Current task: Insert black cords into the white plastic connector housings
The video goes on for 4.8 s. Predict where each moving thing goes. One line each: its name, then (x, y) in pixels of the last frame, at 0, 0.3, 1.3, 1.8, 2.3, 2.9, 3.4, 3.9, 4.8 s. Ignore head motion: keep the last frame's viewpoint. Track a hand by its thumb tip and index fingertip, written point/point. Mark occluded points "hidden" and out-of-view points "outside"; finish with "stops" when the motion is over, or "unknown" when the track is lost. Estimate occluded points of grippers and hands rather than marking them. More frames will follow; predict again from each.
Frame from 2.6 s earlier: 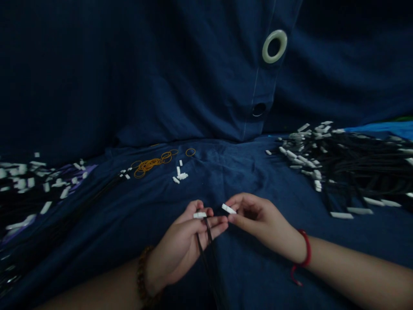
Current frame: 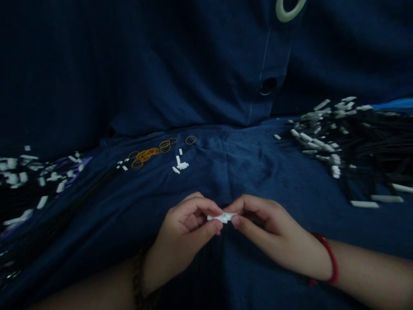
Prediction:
black cord with white connector ends: (223, 219) (223, 221) (228, 218) (218, 202) (216, 203) (223, 210) (221, 211) (224, 218) (226, 232)
left hand: (222, 223)/(224, 216) (222, 223)/(223, 218) (230, 216)/(239, 207) (215, 199)/(218, 188) (213, 204)/(216, 195) (222, 215)/(227, 211) (221, 214)/(219, 213) (226, 223)/(221, 211) (222, 245)/(222, 222)
right hand: (232, 217)/(225, 219) (234, 220)/(226, 224) (230, 220)/(225, 222) outside/(201, 242) outside (231, 208)/(227, 210) (230, 211)/(227, 211) (230, 220)/(227, 223) (231, 250)/(230, 257)

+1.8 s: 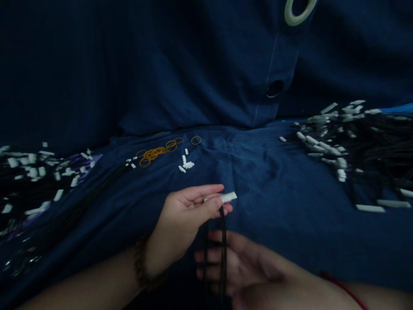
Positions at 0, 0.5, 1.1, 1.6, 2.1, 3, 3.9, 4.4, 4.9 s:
black cord with white connector ends: (225, 200) (222, 201) (228, 208) (226, 209) (229, 216) (232, 228) (223, 204) (228, 214) (227, 212)
thin black cord with metal tips: hidden hidden hidden hidden hidden hidden hidden (267, 181) (245, 211)
left hand: (222, 197)/(224, 187) (219, 202)/(222, 194) (227, 213)/(232, 210) (226, 211)/(224, 210) (231, 220)/(226, 209) (227, 239)/(228, 218) (222, 208)/(225, 198) (226, 217)/(230, 206) (225, 216)/(229, 205)
right hand: (234, 305)/(207, 237) outside (236, 207)/(231, 208) (235, 209)/(231, 209) (235, 218)/(232, 220) (236, 244)/(235, 251) unknown

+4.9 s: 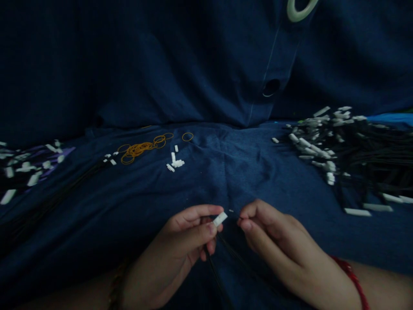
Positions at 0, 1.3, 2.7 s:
black cord with white connector ends: (219, 220) (223, 227) (227, 231)
thin black cord with metal tips: (240, 219) (239, 234) (238, 230)
left hand: (217, 225)/(223, 212) (222, 231)/(227, 220) (227, 237)/(232, 223)
right hand: (245, 228)/(243, 238) (246, 238)/(257, 258) (242, 233)/(241, 248)

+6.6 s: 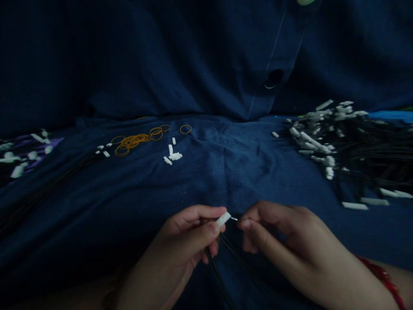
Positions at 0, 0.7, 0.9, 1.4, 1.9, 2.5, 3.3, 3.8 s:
thin black cord with metal tips: (240, 222) (236, 225) (238, 224) (243, 215) (246, 223) (246, 218) (250, 207) (253, 217)
right hand: (244, 226)/(244, 241) (240, 227)/(244, 242) (242, 228)/(245, 241) (265, 208)/(244, 200) (271, 258)/(259, 262) (275, 263)/(273, 277) (276, 218)/(265, 227) (287, 271)/(250, 259)

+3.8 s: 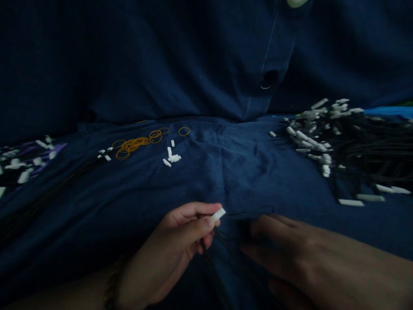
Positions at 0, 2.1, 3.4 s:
thin black cord with metal tips: (248, 216) (261, 217) (235, 225)
right hand: (282, 267)/(246, 256) (284, 224)/(272, 228) (243, 233)/(245, 241)

